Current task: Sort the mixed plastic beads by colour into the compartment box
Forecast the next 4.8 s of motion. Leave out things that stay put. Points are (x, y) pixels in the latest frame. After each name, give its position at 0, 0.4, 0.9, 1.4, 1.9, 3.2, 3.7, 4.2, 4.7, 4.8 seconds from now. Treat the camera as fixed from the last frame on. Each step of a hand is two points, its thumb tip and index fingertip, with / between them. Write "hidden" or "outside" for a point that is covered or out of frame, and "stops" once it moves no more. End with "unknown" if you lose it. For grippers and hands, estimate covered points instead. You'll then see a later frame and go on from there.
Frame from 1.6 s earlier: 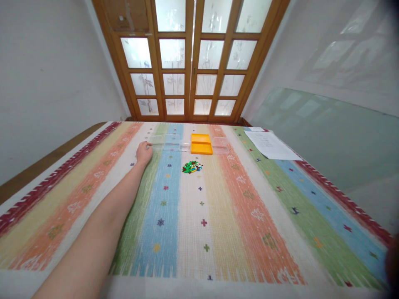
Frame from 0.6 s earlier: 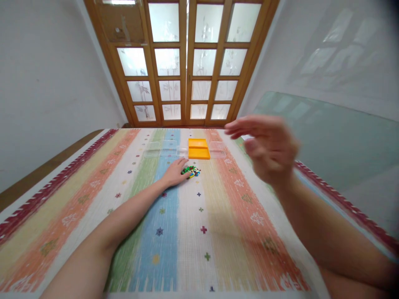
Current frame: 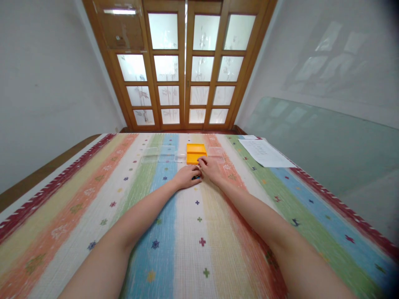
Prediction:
pile of mixed plastic beads: (197, 174) (193, 175) (184, 170) stops
left hand: (202, 181)/(203, 177) (194, 174)/(197, 172) (181, 174)/(183, 166) (176, 170)/(179, 167) (172, 171)/(176, 170) (151, 158)/(150, 158) (152, 160)/(152, 159) (154, 160)/(154, 160) (157, 162)/(158, 160) (157, 162)/(158, 161)
right hand: (201, 161)/(198, 164) (201, 164)/(199, 166) (191, 176)/(191, 167) (193, 170)/(192, 166) (195, 168)/(194, 168) (194, 169)/(193, 169) (201, 164)/(200, 164) stops

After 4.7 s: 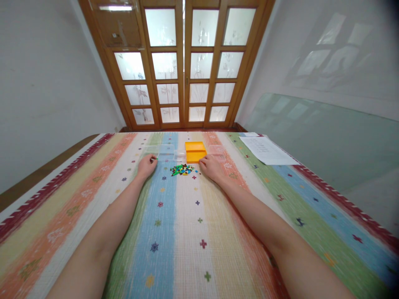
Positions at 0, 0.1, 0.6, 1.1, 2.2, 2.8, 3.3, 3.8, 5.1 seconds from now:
blue plastic bead: (196, 172) (196, 172) (196, 172) (196, 172) (196, 172) (196, 172) (196, 172) (194, 170) (213, 153)
left hand: (156, 161)/(157, 160) (156, 161)/(157, 160) (157, 161)/(157, 160) (156, 161)/(157, 160) (154, 159)/(154, 157) (150, 156)/(151, 155) (148, 155)/(150, 155) (148, 156)/(149, 153) (166, 164)/(171, 162)
right hand: (201, 163)/(200, 165) (200, 163)/(199, 164) (197, 165)/(195, 165) (204, 161)/(201, 160) (211, 158)/(209, 157) (198, 167)/(196, 168) (197, 170)/(195, 171) (196, 172)/(194, 171) (215, 155)/(212, 153)

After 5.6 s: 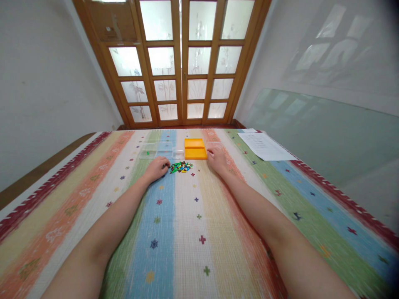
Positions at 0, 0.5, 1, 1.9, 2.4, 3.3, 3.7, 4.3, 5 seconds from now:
red plastic bead: hidden hidden (161, 160) hidden hidden (165, 152) stops
yellow plastic bead: hidden hidden hidden hidden hidden (185, 175) (185, 175) (184, 175) (181, 152)
left hand: (167, 167)/(170, 168) (170, 168)/(171, 168) (166, 161)/(167, 160) (158, 156)/(159, 154) (156, 157)/(158, 156) (166, 162)/(169, 158) (168, 173)/(171, 173) (171, 171)/(171, 171) (172, 168)/(171, 168)
right hand: (209, 154)/(207, 151) (205, 157)/(201, 155) (204, 157)/(201, 155) (200, 160)/(197, 160) (187, 173)/(183, 172) (188, 170)/(187, 170) (189, 169)/(189, 170) (186, 176)/(185, 176) (184, 152)/(183, 152)

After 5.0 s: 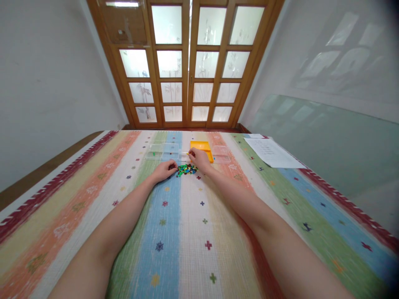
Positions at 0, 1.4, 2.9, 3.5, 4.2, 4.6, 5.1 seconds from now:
left hand: (177, 169)/(177, 170) (176, 168)/(178, 168) (176, 164)/(181, 162) (181, 171)/(185, 171) (179, 170)/(182, 169) (179, 170)/(180, 171) (179, 169)/(179, 171)
right hand: (190, 155)/(189, 155) (199, 156)/(198, 155) (194, 159)/(193, 160) (193, 160)/(192, 160) (190, 167)/(188, 166) (190, 167)/(188, 166) (187, 173)/(187, 172)

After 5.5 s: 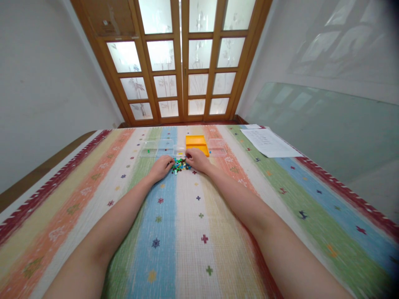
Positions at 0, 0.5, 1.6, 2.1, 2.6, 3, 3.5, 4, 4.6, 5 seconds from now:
left hand: (174, 164)/(175, 165) (172, 162)/(176, 161) (160, 151)/(161, 152) (144, 150)/(146, 148) (160, 158)/(163, 156) (169, 169)/(172, 168) (171, 166)/(172, 167) (170, 166)/(172, 166) (162, 154)/(162, 154) (164, 156)/(165, 156)
right hand: (187, 159)/(187, 158) (212, 143)/(210, 141) (207, 144)/(205, 143) (196, 149)/(194, 149) (191, 153)/(190, 153) (190, 153)/(189, 154) (190, 153)/(189, 154) (190, 153)/(189, 154) (189, 155)/(188, 156) (185, 162)/(182, 160)

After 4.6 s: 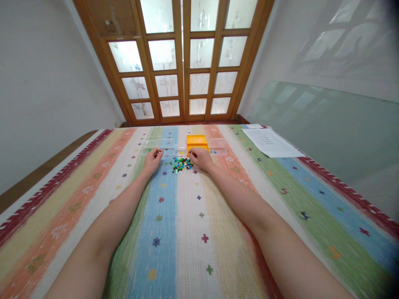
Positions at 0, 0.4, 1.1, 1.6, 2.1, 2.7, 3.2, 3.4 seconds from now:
left hand: (163, 153)/(163, 153) (165, 156)/(166, 155) (166, 157)/(169, 151) (177, 163)/(181, 159) (175, 161)/(179, 157) (168, 158)/(170, 153) (170, 162)/(172, 162) (168, 159)/(170, 158)
right hand: (190, 154)/(189, 155) (186, 161)/(183, 160) (185, 162)/(183, 162) (185, 159)/(182, 158) (185, 158)/(180, 155) (185, 158)/(182, 157) stops

